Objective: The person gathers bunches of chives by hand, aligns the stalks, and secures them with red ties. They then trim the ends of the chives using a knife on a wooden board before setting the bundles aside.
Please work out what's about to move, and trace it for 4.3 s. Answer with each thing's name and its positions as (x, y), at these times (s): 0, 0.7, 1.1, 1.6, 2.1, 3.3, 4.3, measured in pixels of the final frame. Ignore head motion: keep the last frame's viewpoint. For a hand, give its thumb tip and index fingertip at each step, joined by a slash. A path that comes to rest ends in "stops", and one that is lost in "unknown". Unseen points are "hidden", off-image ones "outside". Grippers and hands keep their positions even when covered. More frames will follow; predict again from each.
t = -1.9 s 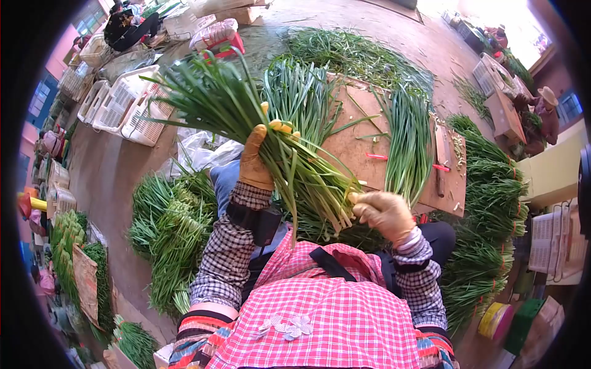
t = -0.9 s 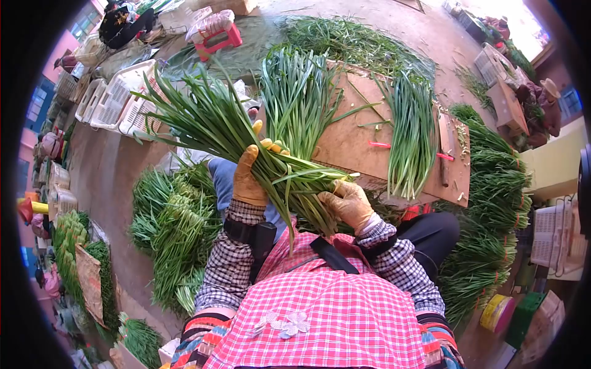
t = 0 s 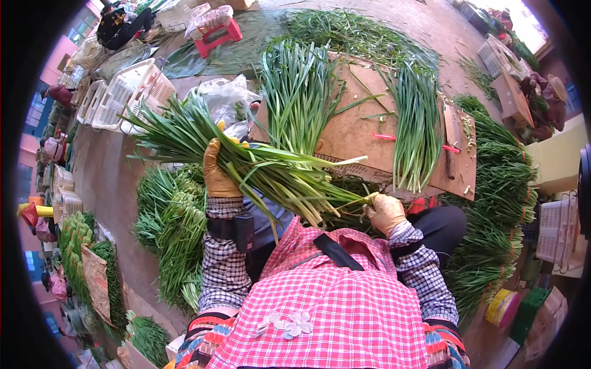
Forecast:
bunch of green chives: (233, 155) (236, 157) (228, 158) (247, 155) (229, 160) (215, 164) (229, 164)
left hand: (214, 142)/(222, 124) (223, 145)/(236, 126) (215, 145)/(226, 129) (237, 146)/(250, 136) (207, 141)/(218, 123) (183, 153)/(196, 125) (201, 147)/(218, 121)
right hand: (365, 208)/(369, 204) (319, 184)/(315, 171) (362, 206)/(365, 201) (311, 187)/(307, 171) (360, 218)/(358, 214) (363, 215)/(365, 206) (335, 207)/(329, 195)

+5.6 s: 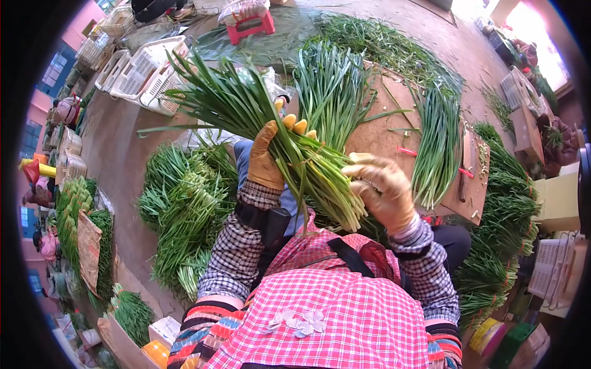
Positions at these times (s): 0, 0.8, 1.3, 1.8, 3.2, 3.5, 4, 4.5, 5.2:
bunch of green chives: (266, 129) (258, 140) (256, 148) (245, 147) (267, 136) (268, 139) (263, 143) (268, 147) (267, 147)
left hand: (271, 125)/(281, 105) (251, 128)/(263, 109) (237, 130)/(247, 109) (213, 134)/(223, 111) (249, 122)/(255, 105) (247, 121)/(256, 105) (244, 128)/(251, 109) (256, 135)/(269, 111) (261, 138)/(279, 117)
right hand: (353, 188)/(352, 168) (401, 190)/(399, 188) (383, 192)/(381, 191) (374, 218)/(370, 222) (321, 201)/(311, 200) (342, 204)/(337, 205) (367, 202)/(356, 191) (365, 210)/(364, 212) (426, 188)/(418, 193)

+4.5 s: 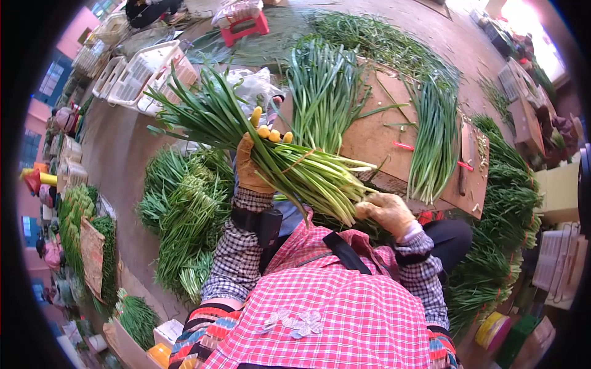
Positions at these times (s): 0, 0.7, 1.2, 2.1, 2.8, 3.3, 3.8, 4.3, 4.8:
bunch of green chives: (260, 148) (259, 148) (251, 154) (212, 164) (234, 165) (233, 164) (237, 163) (235, 164) (241, 161)
left hand: (247, 136)/(259, 111) (253, 139)/(270, 117) (240, 142)/(257, 116) (179, 154)/(189, 124) (202, 148)/(218, 117) (206, 145)/(218, 118) (212, 150)/(225, 119) (202, 151)/(214, 119) (208, 148)/(220, 118)
right hand: (361, 207)/(361, 209) (419, 183)/(411, 188) (390, 173)/(384, 175) (384, 226)/(378, 216) (362, 194)/(358, 193) (367, 192)/(367, 188) (350, 201)/(346, 194) (340, 195)/(337, 199) (344, 195)/(343, 182)

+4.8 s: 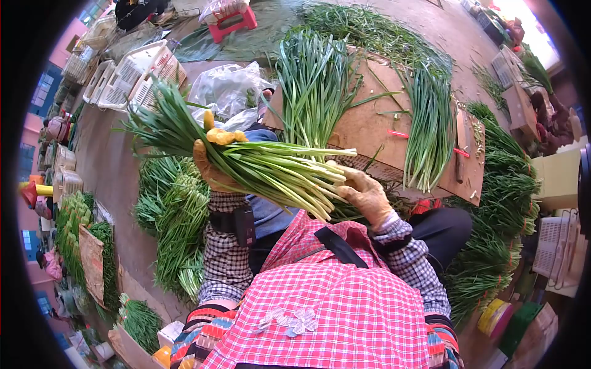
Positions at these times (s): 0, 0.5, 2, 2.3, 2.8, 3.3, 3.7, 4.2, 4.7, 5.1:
bunch of green chives: (231, 157) (234, 158) (230, 158) (215, 156) (236, 148) (226, 132) (262, 96) (274, 125) (259, 133) (252, 134)
left hand: (197, 146)/(207, 115) (202, 145)/(218, 113) (195, 145)/(208, 116) (178, 147)/(186, 118) (218, 138)/(232, 110) (224, 128)/(236, 100) (276, 111)/(298, 97) (272, 112)/(285, 90) (244, 117)/(251, 99) (240, 122)/(252, 103)
right hand: (339, 187)/(337, 173) (339, 191)/(328, 174) (331, 196)/(327, 199) (371, 211)/(374, 204) (330, 173)/(332, 169) (348, 213)/(365, 148) (325, 172)/(323, 130) (350, 168)/(349, 134) (393, 168)/(386, 169) (339, 190)/(339, 191)

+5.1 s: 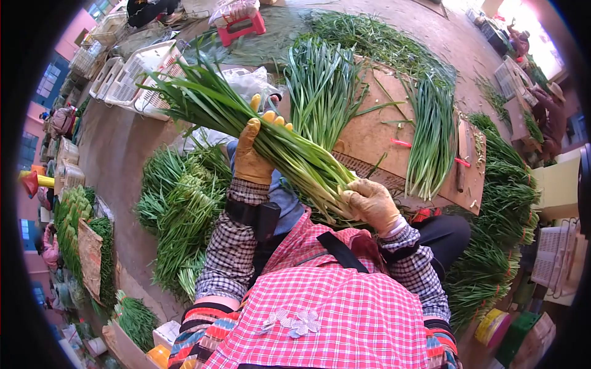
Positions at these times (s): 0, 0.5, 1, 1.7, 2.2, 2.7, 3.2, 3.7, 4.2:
bunch of green chives: (260, 137) (266, 138) (256, 137) (258, 135) (246, 128) (257, 128) (267, 116) (253, 120) (260, 130)
left hand: (249, 124)/(262, 107) (258, 128)/(262, 109) (229, 120)/(231, 109) (238, 117)/(242, 108) (220, 110)/(228, 102) (224, 108)/(235, 98) (224, 102)/(235, 92) (213, 109)/(223, 97) (251, 116)/(254, 105)
right hand: (342, 195)/(343, 196) (347, 190)/(348, 192) (342, 205)/(340, 177) (341, 193)/(337, 189) (354, 217)/(362, 187) (341, 189)/(336, 186) (330, 193)/(319, 167) (359, 225)/(366, 212) (346, 175)/(342, 154)

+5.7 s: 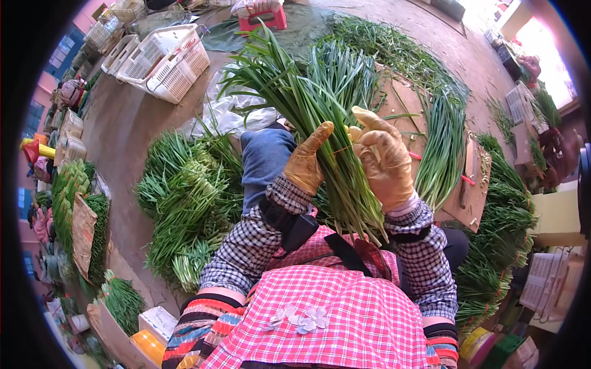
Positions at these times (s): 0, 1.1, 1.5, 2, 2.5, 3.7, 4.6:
bunch of green chives: (319, 129) (328, 128) (328, 131) (304, 128) (251, 108) (392, 153) (387, 156)
left hand: (324, 126)/(342, 126) (309, 132)/(350, 122) (311, 140)/(356, 134) (319, 121)/(316, 105) (249, 93)/(257, 85) (374, 188)/(385, 195) (373, 197)/(377, 198)
right hand: (357, 146)/(361, 140) (352, 137)/(351, 123) (376, 104)/(368, 96) (454, 169)/(434, 163) (382, 232)/(383, 218) (384, 176)/(391, 169) (372, 200)/(404, 177)

